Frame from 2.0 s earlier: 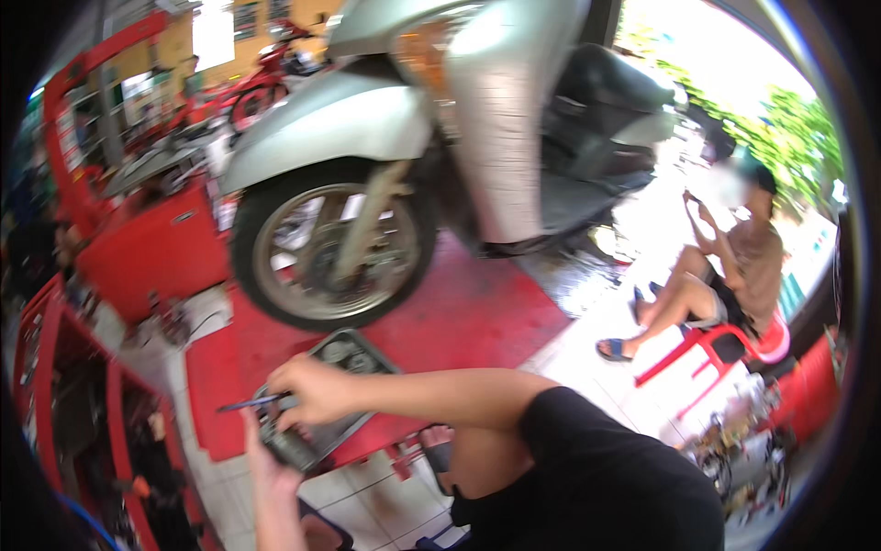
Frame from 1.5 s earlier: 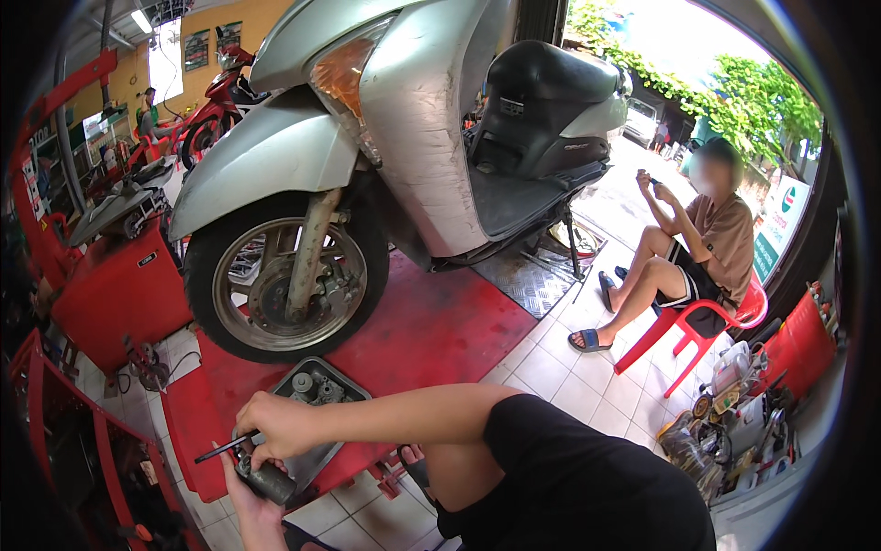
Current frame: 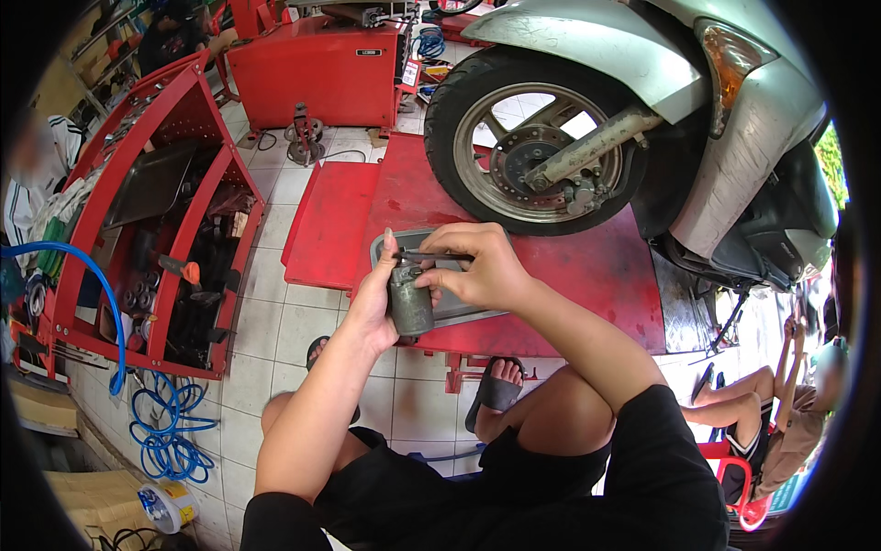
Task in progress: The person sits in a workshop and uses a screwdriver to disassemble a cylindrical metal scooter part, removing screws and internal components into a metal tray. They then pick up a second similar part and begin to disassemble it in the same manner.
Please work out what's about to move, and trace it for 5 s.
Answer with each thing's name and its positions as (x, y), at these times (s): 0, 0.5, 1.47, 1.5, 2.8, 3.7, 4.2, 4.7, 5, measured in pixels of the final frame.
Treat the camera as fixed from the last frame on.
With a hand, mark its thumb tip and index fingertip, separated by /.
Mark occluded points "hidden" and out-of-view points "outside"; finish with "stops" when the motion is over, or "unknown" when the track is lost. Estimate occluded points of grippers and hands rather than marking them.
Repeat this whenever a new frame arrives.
thin black screwdriver: (435, 256) (439, 264) (436, 261) (437, 262) (477, 214) (462, 212) (456, 214) (441, 221) (453, 216)
dark cylindrical starter motor: (410, 299) (408, 300) (406, 299) (406, 299) (395, 288) (397, 297) stops
left hand: (381, 235)/(427, 259) (378, 233)/(426, 261) (377, 232)/(420, 258) (377, 232)/(419, 258) (363, 227)/(402, 256) (368, 237)/(406, 265) stops
right hand: (423, 284)/(430, 259) (421, 287)/(427, 258) (421, 286)/(422, 259) (421, 286)/(422, 259) (466, 220)/(454, 216) (442, 237)/(436, 204) (447, 232)/(435, 218) (429, 253)/(427, 243) (431, 252)/(440, 238)

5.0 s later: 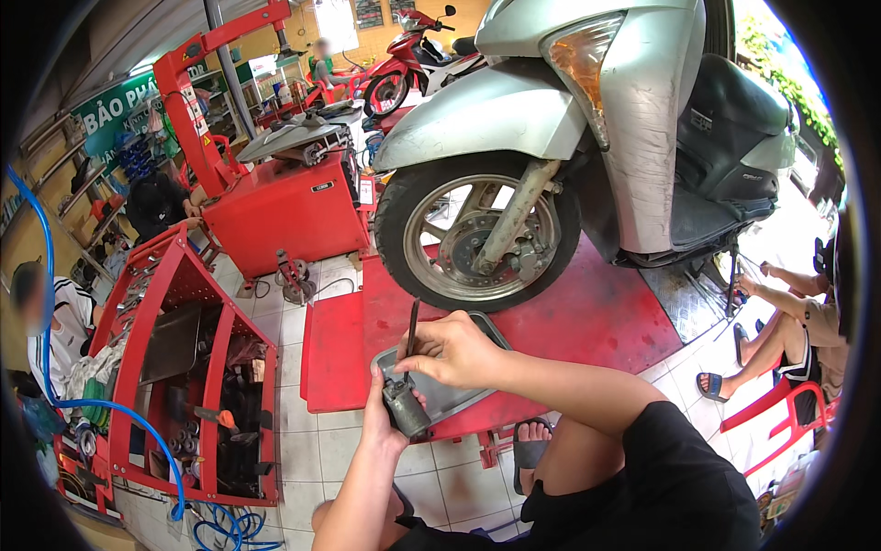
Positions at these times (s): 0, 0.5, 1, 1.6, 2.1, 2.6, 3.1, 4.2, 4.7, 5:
thin black screwdriver: (412, 335) (424, 346) (420, 355) (447, 328) (399, 331) (465, 353) (437, 357) (506, 301) (539, 299) (561, 290)
dark cylindrical starter motor: (405, 409) (400, 406) (406, 406) (394, 397) (375, 395) (410, 395) (377, 407) hidden hidden (401, 369)
left hand: (368, 366)/(404, 380) (365, 366)/(401, 375) (372, 364)/(408, 376) (359, 356)/(389, 368) (334, 355)/(370, 367) (391, 356)/(409, 362) (387, 369)/(380, 375) (406, 352)/(368, 353) (401, 349)/(382, 347) (441, 362)/(442, 348)
right hand: (403, 368)/(408, 354) (406, 372)/(397, 364) (410, 381)/(406, 374) (409, 358)/(402, 359) (382, 349)/(379, 344) (454, 390)/(454, 392) (448, 394)/(452, 389) (501, 339)/(503, 340) (524, 320)/(523, 322) (537, 304)/(535, 308)

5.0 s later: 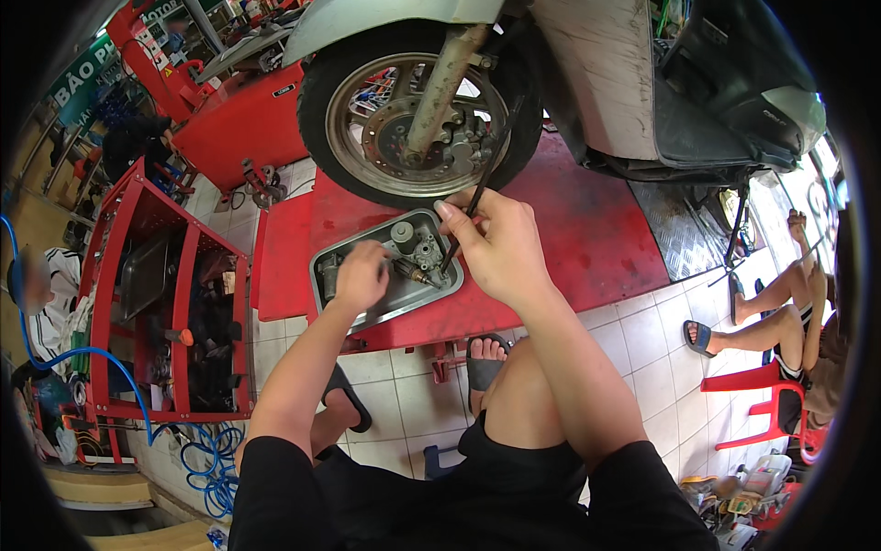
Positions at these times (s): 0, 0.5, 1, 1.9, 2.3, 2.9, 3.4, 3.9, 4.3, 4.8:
thin black screwdriver: (479, 193) (402, 206) (410, 256) (411, 240) (371, 208) (302, 309) (298, 368) (304, 365) (322, 396) (292, 357)
cylindrical metal motor housing: (402, 236) (400, 237) (319, 238) (246, 323) (271, 320) (322, 324) (303, 326) (298, 321) (299, 328) (289, 316)
motor armature with shaft: (410, 271) (410, 271) (410, 271) (408, 266) (355, 261) (330, 319) (301, 326) (302, 326) (302, 326) (275, 317)
left hand: (380, 268)/(380, 252) (398, 253)/(397, 224) (306, 238)/(320, 239) (300, 311)/(280, 295) (323, 310)/(306, 291) (367, 326)/(351, 303) (356, 326)/(337, 304) (350, 321)/(332, 301) (353, 330)/(336, 305) (337, 313)/(321, 291)
right hand: (442, 209)/(446, 214) (427, 226)/(431, 230) (437, 279)/(443, 264) (432, 258)/(438, 248) (394, 218)/(407, 211) (329, 303)/(338, 291) (324, 335)/(329, 325) (313, 330)/(331, 318) (315, 344)/(328, 332) (295, 321)/(317, 309)

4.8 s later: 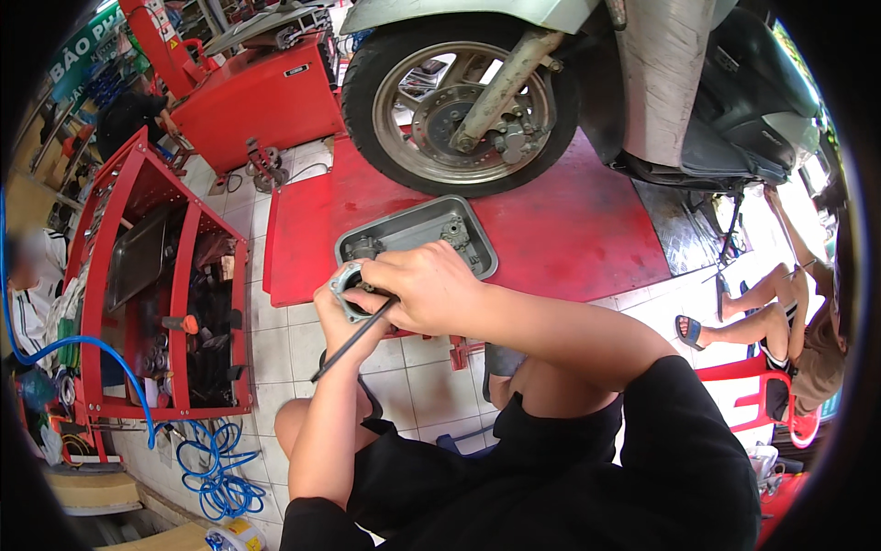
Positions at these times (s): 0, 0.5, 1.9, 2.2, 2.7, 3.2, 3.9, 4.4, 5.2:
thin black screwdriver: (355, 337) (432, 227) (407, 198) (396, 204) (390, 252) (392, 252) (382, 292) (389, 234) (389, 255)
cylindrical metal motor housing: (357, 291) (320, 306) (335, 292) (341, 291) (355, 293) (354, 294) (350, 302) (359, 291) (365, 301)
motor armature with shaft: (327, 295) (294, 291) (343, 275) (348, 276) hidden hidden hidden hidden hidden
cast metal motor end cap: (456, 236) hidden (377, 238) (369, 252) (379, 275) (375, 278) (368, 285) (372, 272) (380, 285)
left hand: (393, 292)/(375, 269) (330, 282)/(326, 283) (361, 297)/(324, 265) (365, 299)/(332, 265) (381, 305)/(351, 272) (371, 300)/(341, 265) (374, 310)/(346, 269) (381, 301)/(347, 265) (396, 313)/(367, 275)
right hand: (360, 297)/(385, 284) (458, 233)/(471, 225) (393, 225)/(376, 224) (384, 246)/(374, 232) (404, 269)/(388, 253) (392, 279)/(387, 254) (399, 282)/(377, 264) (390, 285)/(382, 260) (398, 294)/(381, 271)

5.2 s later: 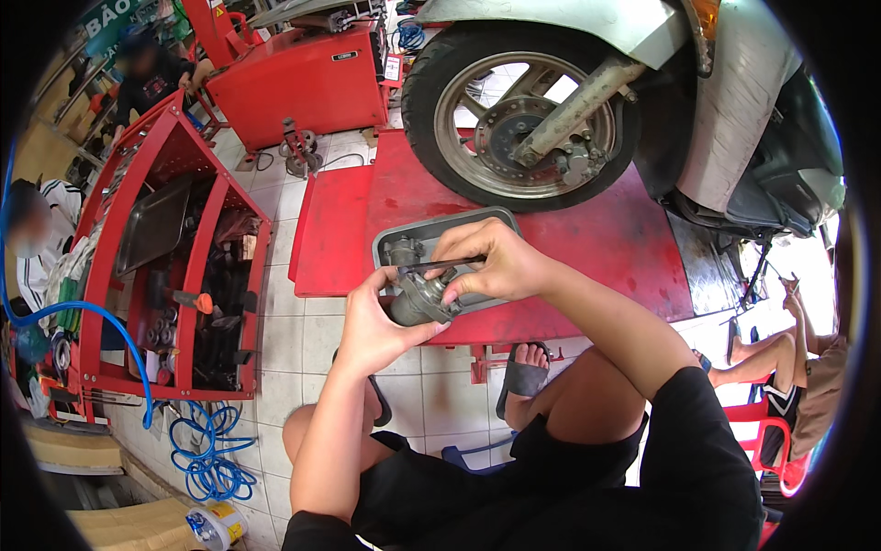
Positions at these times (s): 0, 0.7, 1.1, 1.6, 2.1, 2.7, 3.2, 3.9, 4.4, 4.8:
thin black screwdriver: (443, 263) (438, 270) (459, 261) (403, 240) (434, 212) (428, 251) (455, 331) (449, 282) (456, 268) (463, 259)
cylindrical metal motor housing: (409, 307) (416, 341) (423, 331) (374, 297) (377, 283) (374, 286) (385, 304) (377, 298) (378, 292) (379, 291)
cast metal motor end cap: (429, 293) (430, 313) (436, 301) (391, 277) (398, 268) (402, 277) (411, 294) (402, 290) (403, 284) (404, 281)
left hand: (441, 324)/(412, 280) (434, 343)/(446, 307) (443, 334)/(445, 303) (410, 306)/(384, 270) (393, 287)/(365, 252) (394, 287)/(370, 255) (431, 304)/(392, 278) (400, 293)/(372, 283) (394, 301)/(375, 272) (394, 297)/(376, 270)
right hand: (448, 306)/(433, 278) (454, 316)/(433, 291) (460, 305)/(444, 281) (417, 285)/(413, 260) (403, 262)/(409, 255) (411, 284)/(404, 250) (433, 317)/(425, 276) (411, 303)/(415, 268) (411, 295)/(429, 277) (414, 294)/(420, 265)

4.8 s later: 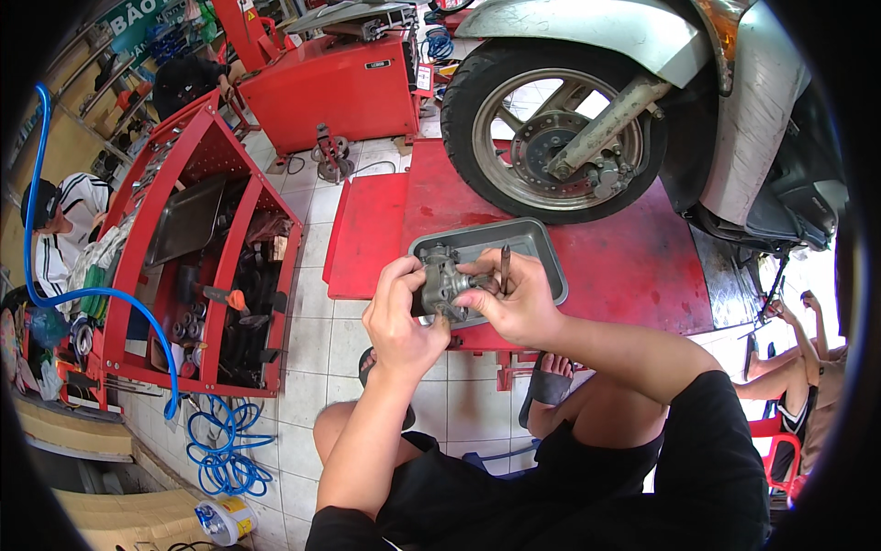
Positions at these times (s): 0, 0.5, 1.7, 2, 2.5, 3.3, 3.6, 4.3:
thin black screwdriver: (504, 270) (504, 262) (451, 267) (424, 287) (473, 236) (492, 204) (513, 261) (513, 274)
cylindrical metal motor housing: (423, 296) (423, 296) (428, 286) (433, 292) (435, 305) (417, 314) (403, 313) (444, 311)
cast metal motor end cap: (447, 288) (447, 287) (443, 271) (441, 269) (457, 271) (430, 293) (400, 289) hidden
left hand: (435, 303)/(422, 276) (437, 304)/(421, 274) (459, 284)/(435, 276) (463, 295)/(445, 280) (380, 244)/(452, 251) (372, 282)/(425, 275) (358, 284)/(407, 274) (414, 277)/(433, 281)
right hand: (456, 301)/(463, 274) (456, 300)/(462, 272) (456, 287)/(462, 261) (456, 293)/(466, 269) (458, 271)/(473, 267) (498, 244)/(508, 235) (544, 283)/(544, 274) (549, 283)/(546, 276)

